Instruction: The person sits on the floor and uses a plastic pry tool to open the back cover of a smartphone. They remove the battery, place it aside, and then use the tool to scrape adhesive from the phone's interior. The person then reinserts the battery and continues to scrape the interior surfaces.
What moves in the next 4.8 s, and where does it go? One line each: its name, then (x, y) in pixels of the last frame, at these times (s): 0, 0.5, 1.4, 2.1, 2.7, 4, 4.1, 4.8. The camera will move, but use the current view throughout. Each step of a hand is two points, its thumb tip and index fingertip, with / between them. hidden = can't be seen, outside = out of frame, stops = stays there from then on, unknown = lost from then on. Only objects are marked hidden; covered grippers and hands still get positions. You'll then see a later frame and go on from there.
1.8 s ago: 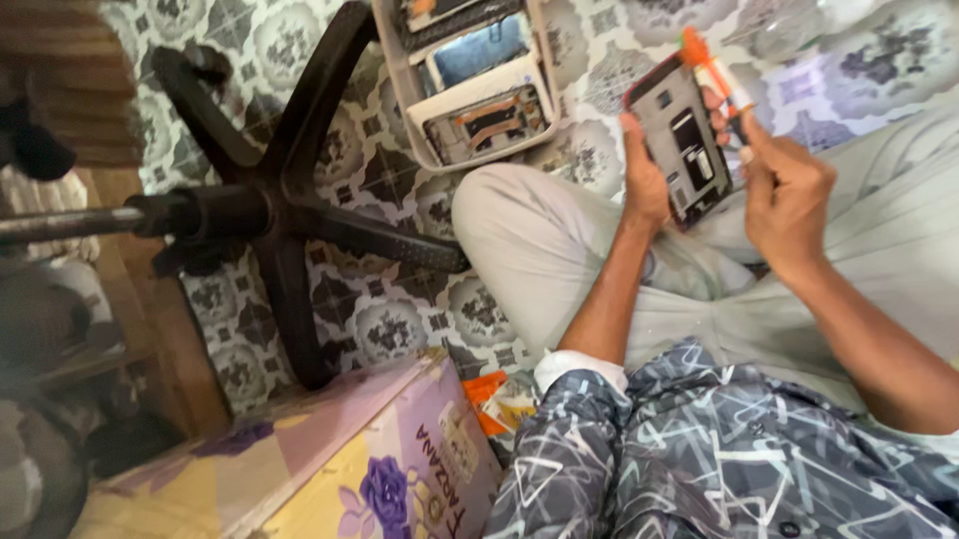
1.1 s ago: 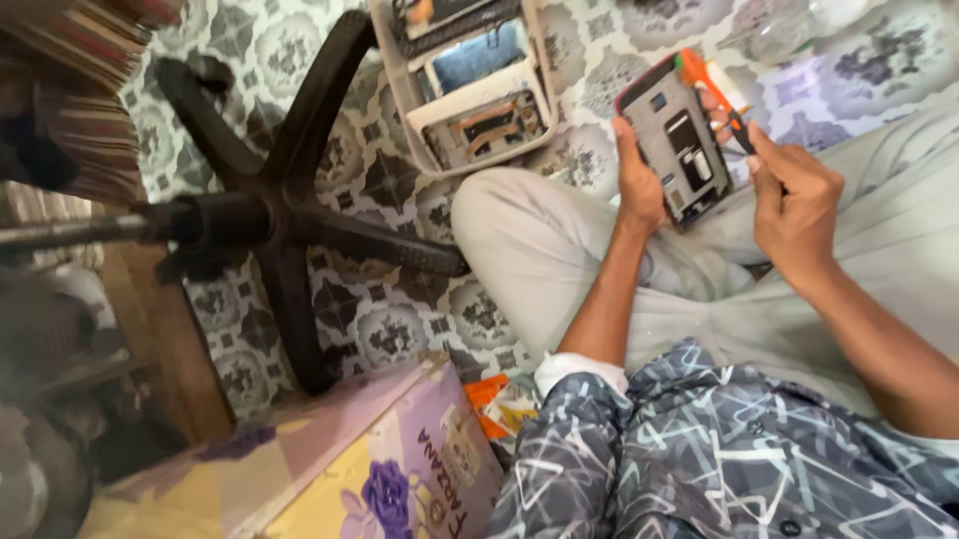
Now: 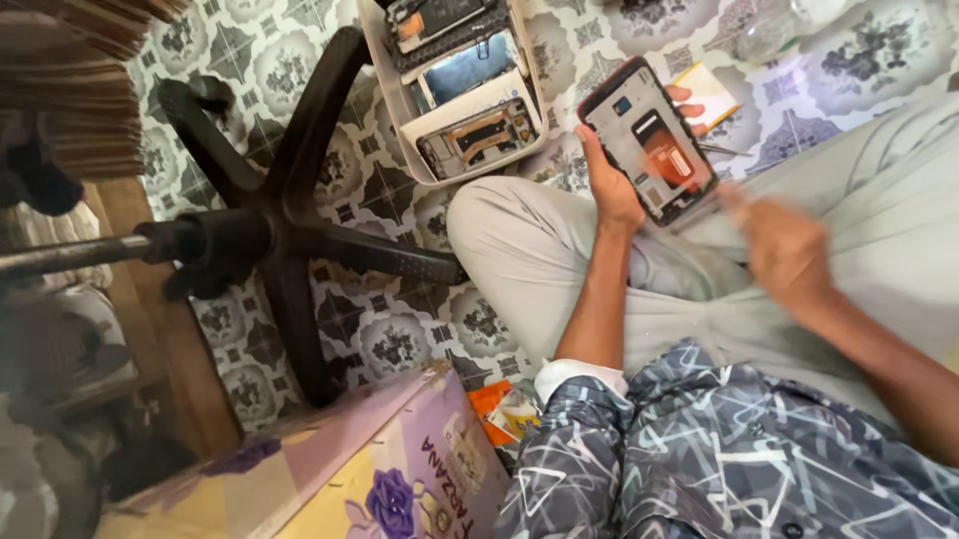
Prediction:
grey phone frame with red rim: (647, 141) (623, 132) (606, 144) (615, 137) (627, 132) (655, 142) (654, 145) (645, 125)
orange and black toothbrush: (710, 189) (739, 181) (723, 207) (726, 202) (665, 180) (702, 96) (699, 98) (743, 161)
left hand: (579, 127)/(660, 85) (551, 130)/(619, 81) (529, 148)/(583, 87) (532, 146)/(588, 93) (550, 134)/(613, 93) (603, 121)/(669, 105) (606, 121)/(667, 102) (584, 112)/(659, 87)
right hand: (754, 216)/(731, 183) (765, 229)/(745, 223) (769, 235)/(749, 226) (760, 238)/(741, 205) (712, 215)/(692, 180) (732, 136)/(715, 117) (736, 135)/(724, 107) (773, 204)/(763, 169)

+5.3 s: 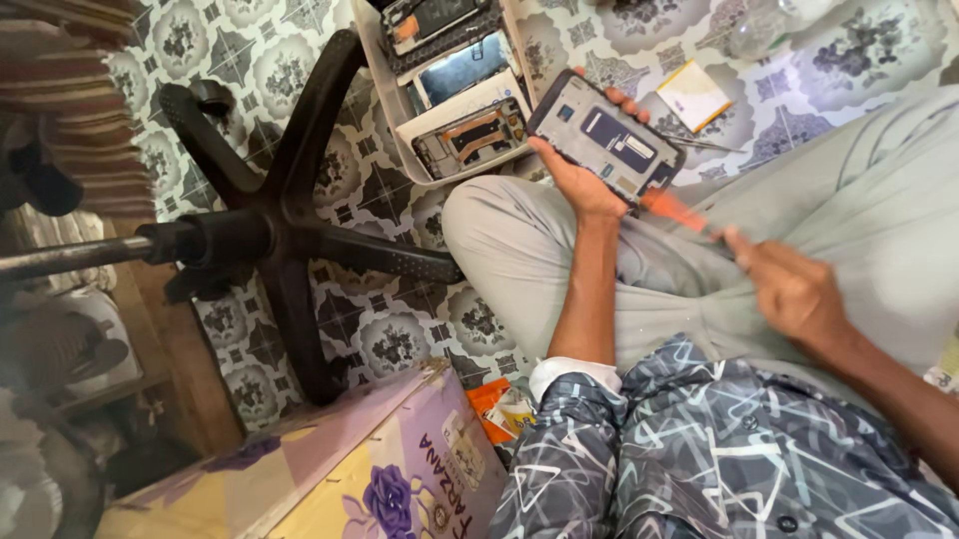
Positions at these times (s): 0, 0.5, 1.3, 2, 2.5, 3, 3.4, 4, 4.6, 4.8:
grey phone frame with red rim: (605, 139) (604, 141) (622, 135) (636, 145) (650, 140) (651, 141) (658, 142) (640, 134) (621, 135) (610, 140)
orange and black toothbrush: (710, 231) (723, 213) (676, 202) (647, 151) (672, 162) (667, 151) (693, 112) (714, 248) (708, 245) (733, 212)
left hand: (529, 137)/(585, 75) (526, 143)/(580, 82) (553, 125)/(610, 79) (575, 123)/(623, 79) (595, 119)/(641, 79) (589, 126)/(648, 88) (591, 122)/(653, 86) (572, 119)/(628, 78) (550, 127)/(605, 78) (538, 132)/(589, 80)
right hand: (758, 258)/(735, 227) (756, 257)/(735, 230) (722, 236)/(696, 196) (688, 188)/(670, 151) (704, 205)/(693, 169) (701, 180)/(689, 143) (707, 176)/(693, 163) (746, 275)/(729, 239) (745, 270)/(726, 237) (763, 256)/(750, 222)

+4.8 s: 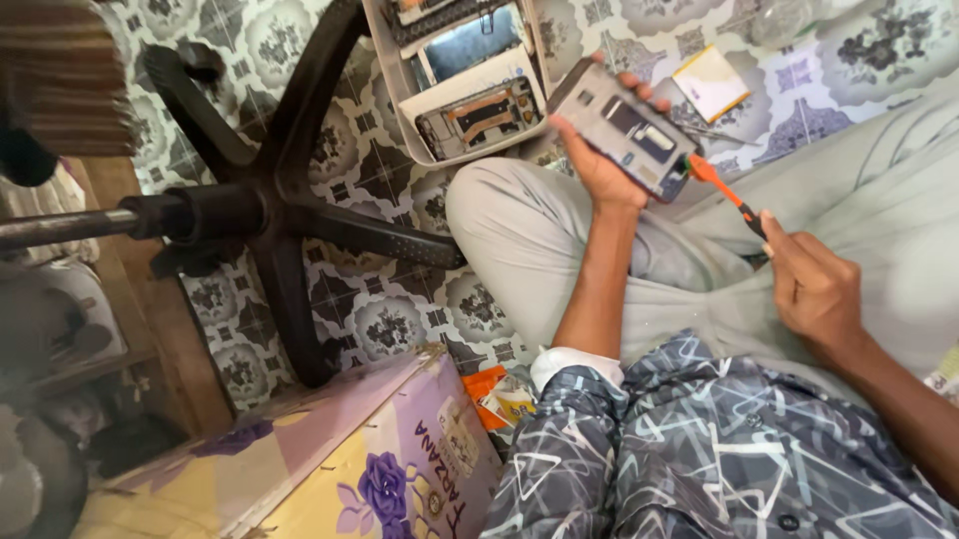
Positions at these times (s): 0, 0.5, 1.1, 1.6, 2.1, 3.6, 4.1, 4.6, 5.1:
grey phone frame with red rim: (623, 130) (661, 134) (675, 130) (626, 119) (633, 117) (674, 129) (676, 129) (681, 122) (687, 126)
orange and black toothbrush: (745, 210) (729, 151) (737, 119) (708, 43) (735, 41) (717, 87) (748, 94) (724, 103) (748, 86)
white battery with yellow edges: (710, 84) (710, 84) (710, 84) (704, 78) (718, 86) (686, 155) (692, 152) (698, 142) (705, 141)
left hand: (549, 119)/(604, 67) (591, 110)/(668, 80) (603, 95)/(672, 64) (556, 99)/(611, 62) (605, 94)/(646, 65) (667, 112)/(675, 89) (691, 126)/(705, 86) (690, 120)/(694, 73) (690, 118)/(684, 88)
right hand: (773, 255)/(762, 220) (758, 190)/(747, 154) (768, 165)/(765, 135) (719, 89)/(738, 77) (732, 79)/(758, 83) (695, 153)/(727, 101) (714, 156)/(733, 112) (686, 185)/(736, 110) (720, 159)/(737, 124)

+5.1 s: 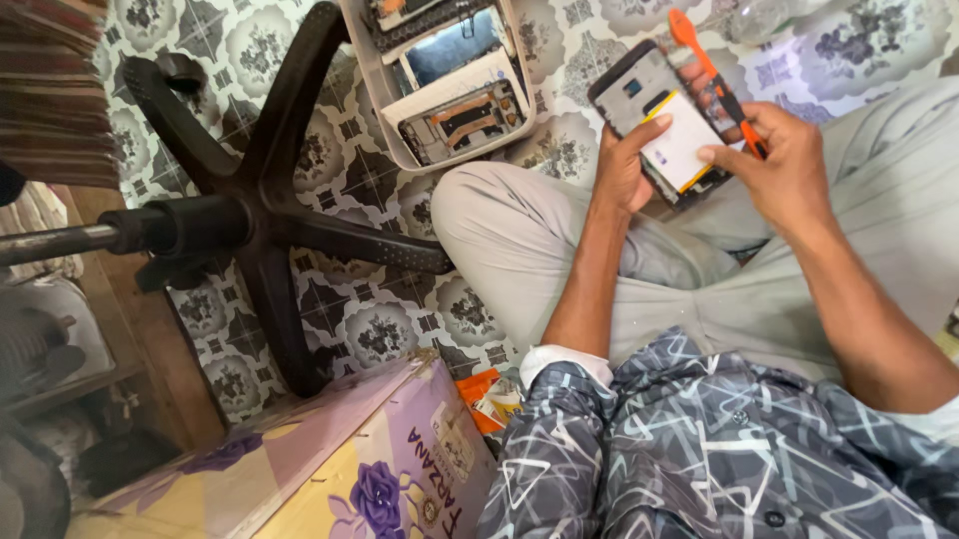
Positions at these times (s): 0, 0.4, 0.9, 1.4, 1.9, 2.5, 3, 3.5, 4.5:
grey phone frame with red rim: (662, 126) (683, 125) (693, 130) (839, 191) outside hidden hidden hidden hidden
orange and black toothbrush: (719, 85) (745, 86) (747, 93) (925, 183) outside (905, 171) (683, 77) (695, 95) (728, 86)
white battery with yellow edges: (677, 142) (693, 145) (702, 152) (848, 217) outside hidden hidden hidden hidden
silver phone frame with copper patch: (409, 7) (409, 7) (409, 7) (409, 7) (409, 7) (409, 7) outside outside (612, 88)
black phone battery: hidden hidden hidden outside outside outside outside outside (587, 76)
left hand: (666, 118)/(658, 88) (678, 123)/(663, 90) (688, 135)/(671, 89) (690, 114)/(699, 62) (686, 94)/(693, 46) (594, 53)/(596, 34) outside outside (605, 103)/(579, 76)
right hand: (696, 158)/(711, 122) (720, 157)/(729, 138) (722, 164)/(727, 152) (880, 241)/(887, 230) outside (855, 158)/(865, 159) (693, 103)/(697, 104) (707, 118)/(711, 119) (712, 142)/(716, 135)

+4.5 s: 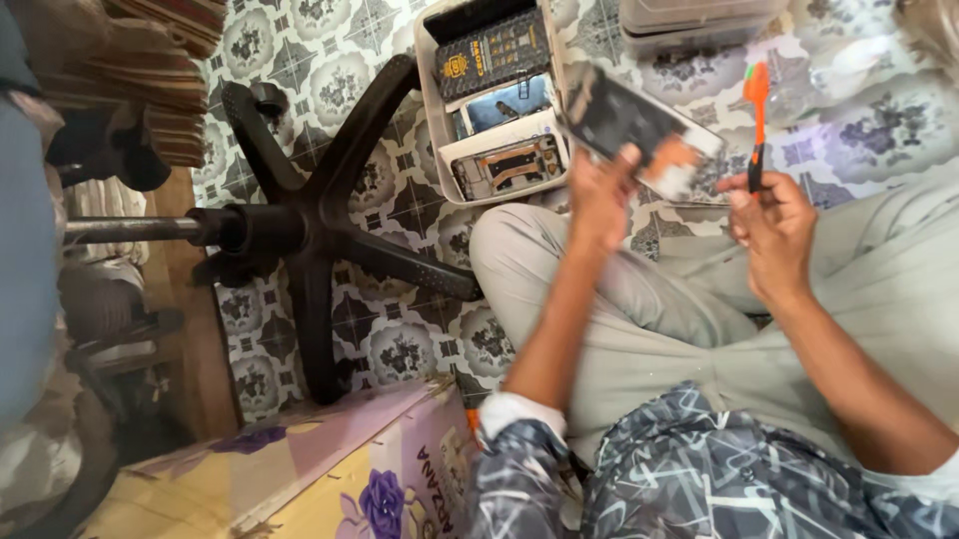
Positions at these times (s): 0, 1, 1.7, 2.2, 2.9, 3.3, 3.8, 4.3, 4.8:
orange and black toothbrush: (758, 147) (722, 206) (650, 238) (752, 158) (703, 174) (701, 169) (695, 163) (721, 172) (721, 172)
silver phone frame with copper patch: (640, 132) (690, 217) (666, 206) (640, 200) (595, 185) (587, 188) (590, 187) (624, 190) (673, 216)
black phone battery: (617, 118) (683, 238) (661, 225) (645, 216) (605, 202) (598, 204) (601, 203) (632, 205) (667, 237)
left hand: (636, 151)/(613, 121) (655, 195)/(716, 207) (637, 187)/(687, 203) (596, 180)/(669, 174) (542, 185)/(601, 157) (536, 190)/(593, 155) (536, 191)/(595, 157) (577, 177)/(648, 166) (638, 191)/(704, 200)
right hand: (739, 198)/(743, 192) (732, 230)/(729, 211) (684, 256)/(680, 237) (758, 191)/(759, 188) (730, 189)/(729, 188) (725, 185)/(719, 176) (723, 185)/(723, 178) (745, 208)/(732, 198) (745, 206)/(722, 197)

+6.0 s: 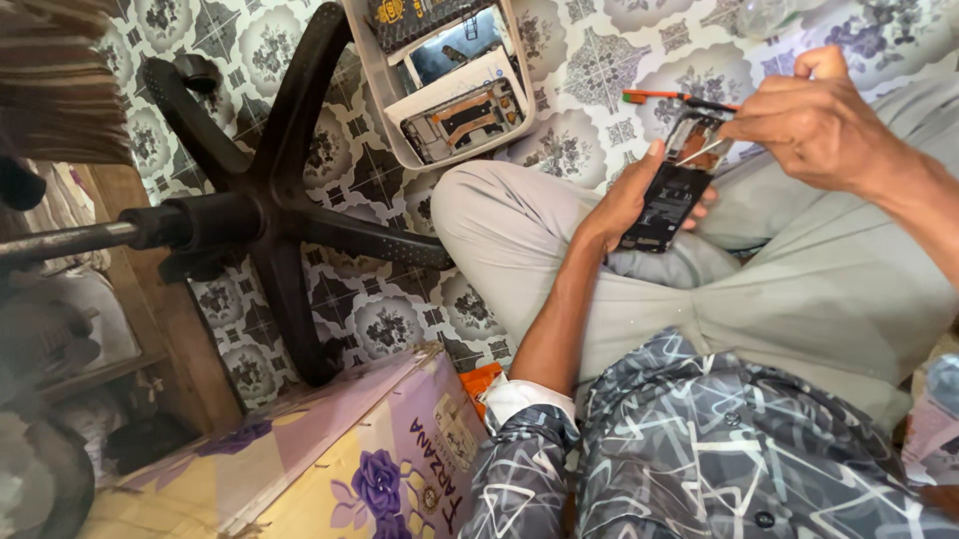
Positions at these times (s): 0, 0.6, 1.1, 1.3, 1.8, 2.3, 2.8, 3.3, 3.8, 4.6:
silver phone frame with copper patch: (677, 183) (647, 152) (652, 156) (654, 157) (662, 164) (676, 171) (688, 184) (627, 144) (607, 138) (605, 135)
black phone battery: (667, 202) (651, 172) (654, 177) (654, 180) (660, 188) (671, 194) (678, 207) (693, 122) (708, 36) (708, 36)
thin metal pry tool: (701, 151) (718, 148) (708, 140) (709, 141) (723, 144) (729, 158) (738, 171) (747, 95) (753, 117) (738, 63)
left hand: (652, 144)/(703, 170) (598, 127)/(674, 122) (603, 133)/(687, 134) (611, 132)/(690, 143) (613, 141)/(698, 154) (641, 150)/(704, 161) (657, 145)/(715, 170) (593, 118)/(652, 116) (554, 126)/(619, 99) (550, 123)/(616, 92)
right hand: (759, 136)/(727, 136) (737, 155)/(737, 148) (727, 144)/(726, 143) (729, 147)/(728, 149) (753, 150)/(746, 149) (763, 155)/(752, 154) (772, 166)/(756, 163) (758, 101)/(748, 90) (757, 124)/(751, 117) (717, 86)/(732, 82)

